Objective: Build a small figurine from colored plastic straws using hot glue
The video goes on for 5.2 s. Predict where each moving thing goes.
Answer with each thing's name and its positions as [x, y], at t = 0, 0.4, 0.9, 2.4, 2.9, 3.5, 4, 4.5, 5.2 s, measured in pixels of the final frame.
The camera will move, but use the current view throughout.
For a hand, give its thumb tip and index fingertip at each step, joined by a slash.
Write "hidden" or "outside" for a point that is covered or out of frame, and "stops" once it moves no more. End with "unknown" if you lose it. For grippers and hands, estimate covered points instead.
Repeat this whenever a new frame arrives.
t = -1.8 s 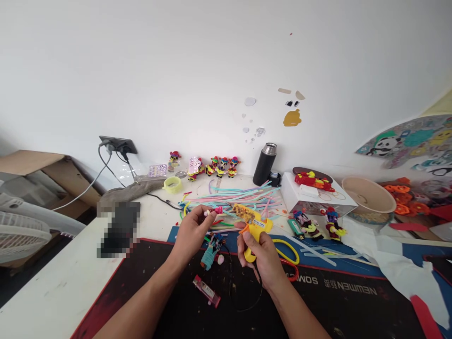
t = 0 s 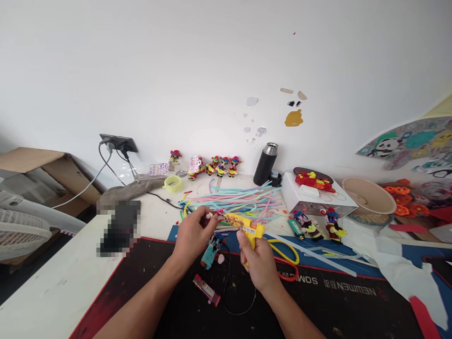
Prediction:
right hand: [238, 230]/[244, 259] [239, 230]/[245, 260] [238, 230]/[245, 261] [238, 230]/[245, 259] [240, 230]/[246, 259] [237, 231]/[245, 260] [238, 231]/[245, 260] [239, 230]/[238, 247] [241, 228]/[246, 255]

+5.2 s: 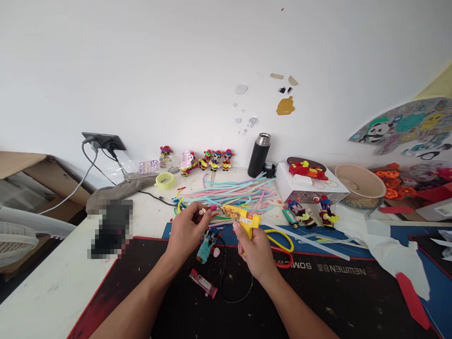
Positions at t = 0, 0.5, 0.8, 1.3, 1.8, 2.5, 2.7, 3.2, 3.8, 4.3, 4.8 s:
yellow hot glue gun: [246, 220] [255, 224] [267, 247] [264, 249] stops
teal figurine with blue hat: [206, 248] [206, 248] [206, 248] [206, 248] [206, 248] [208, 246] [210, 246] [217, 238] [219, 216] [226, 207] [226, 215]
small pink figurine arm with white tip: [208, 209] [204, 205] [197, 208] [184, 239] [188, 243] [193, 247] [196, 248] [200, 249] [205, 237] [204, 215] [210, 215]
left hand: [211, 209]/[207, 215] [205, 206]/[202, 213] [199, 208]/[196, 217] [186, 238]/[182, 247] [188, 243]/[184, 250] [199, 245]/[194, 252] [201, 247]/[197, 254] [202, 247]/[202, 256] [206, 237]/[207, 242] [207, 215]/[206, 218] [210, 216]/[207, 216]
right hand: [235, 221]/[241, 247] [247, 224]/[240, 237] [258, 246]/[251, 256] [264, 257]/[272, 284] [224, 278]/[224, 288] [206, 259]/[206, 270] [208, 256]/[208, 269] [205, 248]/[212, 256] [209, 227]/[216, 232] [219, 217]/[223, 219] [218, 226]/[220, 223]

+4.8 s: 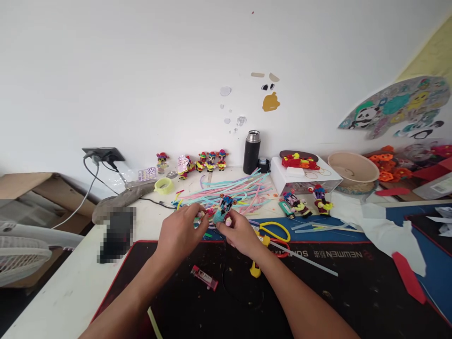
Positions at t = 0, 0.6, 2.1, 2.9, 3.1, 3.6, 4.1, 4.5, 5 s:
teal figurine with blue hat: [222, 212] [220, 214] [220, 219] [219, 220] [218, 220] [219, 221] [219, 221] [218, 223] [217, 223]
small pink figurine arm with white tip: [206, 214] [206, 218] [206, 224] [208, 226] [207, 227] [206, 229] stops
left hand: [206, 215]/[204, 215] [208, 217]/[205, 218] [207, 224]/[204, 227] [209, 224]/[210, 217] [209, 229]/[211, 221] [210, 232]/[212, 221] [210, 228]/[213, 222] [208, 228]/[213, 224] [201, 221]/[208, 216]
right hand: [215, 223]/[217, 221] [215, 227]/[218, 224] [216, 235]/[218, 232] [214, 233]/[216, 230] [214, 233]/[215, 229] [214, 235]/[218, 233] [215, 235]/[217, 234] [214, 236]/[217, 236] [213, 238]/[213, 234]

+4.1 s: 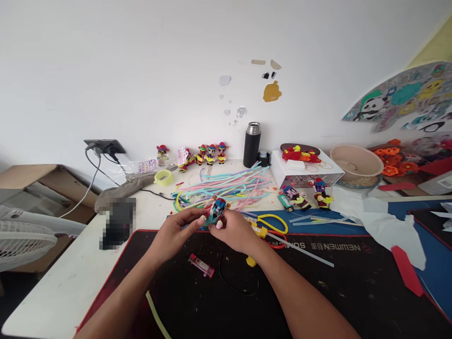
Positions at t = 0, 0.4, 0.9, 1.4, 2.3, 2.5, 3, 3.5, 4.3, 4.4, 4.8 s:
teal figurine with blue hat: [216, 211] [215, 213] [214, 214] [212, 212] [211, 208] [206, 214] [205, 216] [203, 213] [201, 214] [199, 212] [203, 207]
small pink figurine arm with white tip: [203, 220] [202, 221] [202, 222] [200, 222] [204, 217] [200, 226] [199, 229] [198, 222] [196, 223] [195, 218] [196, 207]
left hand: [206, 218]/[210, 212] [205, 218]/[210, 214] [197, 211]/[205, 207] [203, 223]/[205, 217] [197, 212]/[199, 207] [194, 208]/[200, 204] [200, 212]/[204, 204] [200, 207]/[199, 203] [198, 211]/[198, 207] [196, 207]/[196, 204] [198, 203]/[198, 201]
right hand: [212, 226]/[214, 225] [211, 227]/[215, 227] [210, 228]/[210, 224] [208, 228]/[209, 223] [202, 226]/[206, 220] [200, 232]/[205, 227] [199, 235]/[201, 228] [200, 229]/[203, 226] [202, 224]/[209, 225] [202, 222]/[208, 223] [203, 220]/[206, 218]

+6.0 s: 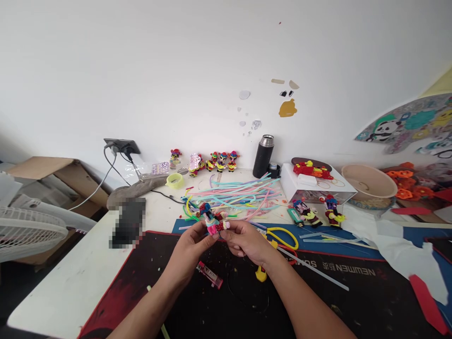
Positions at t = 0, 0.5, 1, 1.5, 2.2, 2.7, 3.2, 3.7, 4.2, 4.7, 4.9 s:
teal figurine with blue hat: [210, 219] [210, 216] [213, 215] [211, 215] [213, 213] [214, 212] [212, 210] [212, 212] stops
small pink figurine arm with white tip: [213, 229] [214, 224] [216, 219] [215, 222] [218, 218] [217, 219] [215, 217] [214, 218] [212, 219] stops
left hand: [220, 231]/[220, 221] [218, 225]/[217, 221] [214, 226]/[213, 214] [213, 222]/[211, 214] [215, 218]/[216, 214] [222, 219]/[221, 212] [221, 217]/[221, 212] [219, 219]/[220, 215] [217, 218]/[220, 218] [216, 218]/[217, 217] [215, 219]/[215, 218]
right hand: [219, 233]/[219, 235] [220, 225]/[218, 228] [222, 222]/[220, 227] [220, 226]/[218, 228] [220, 226]/[220, 228] [222, 223]/[220, 226] [221, 224]/[218, 227] stops

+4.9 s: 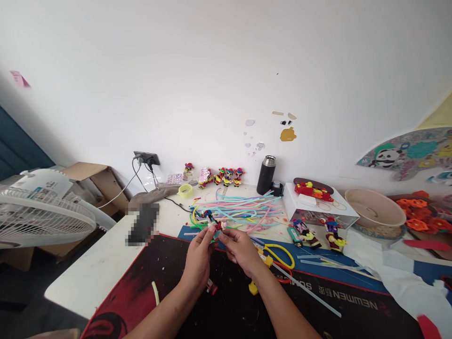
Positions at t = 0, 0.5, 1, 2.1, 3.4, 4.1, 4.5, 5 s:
teal figurine with blue hat: [211, 221] [212, 222] [211, 221] [203, 229] [218, 232] [215, 229] stops
small pink figurine arm with white tip: [211, 227] [212, 227] [212, 226] [194, 230] [211, 229] [207, 231] [207, 229] [207, 226]
left hand: [215, 226]/[216, 226] [216, 227]/[216, 227] [215, 227]/[215, 227] [197, 228]/[207, 234] [213, 231]/[215, 230] [217, 239]/[209, 227] stops
right hand: [217, 234]/[216, 237] [218, 233]/[216, 237] [218, 233]/[216, 237] [221, 229]/[219, 237] [221, 230]/[223, 230] [220, 231]/[219, 227] stops

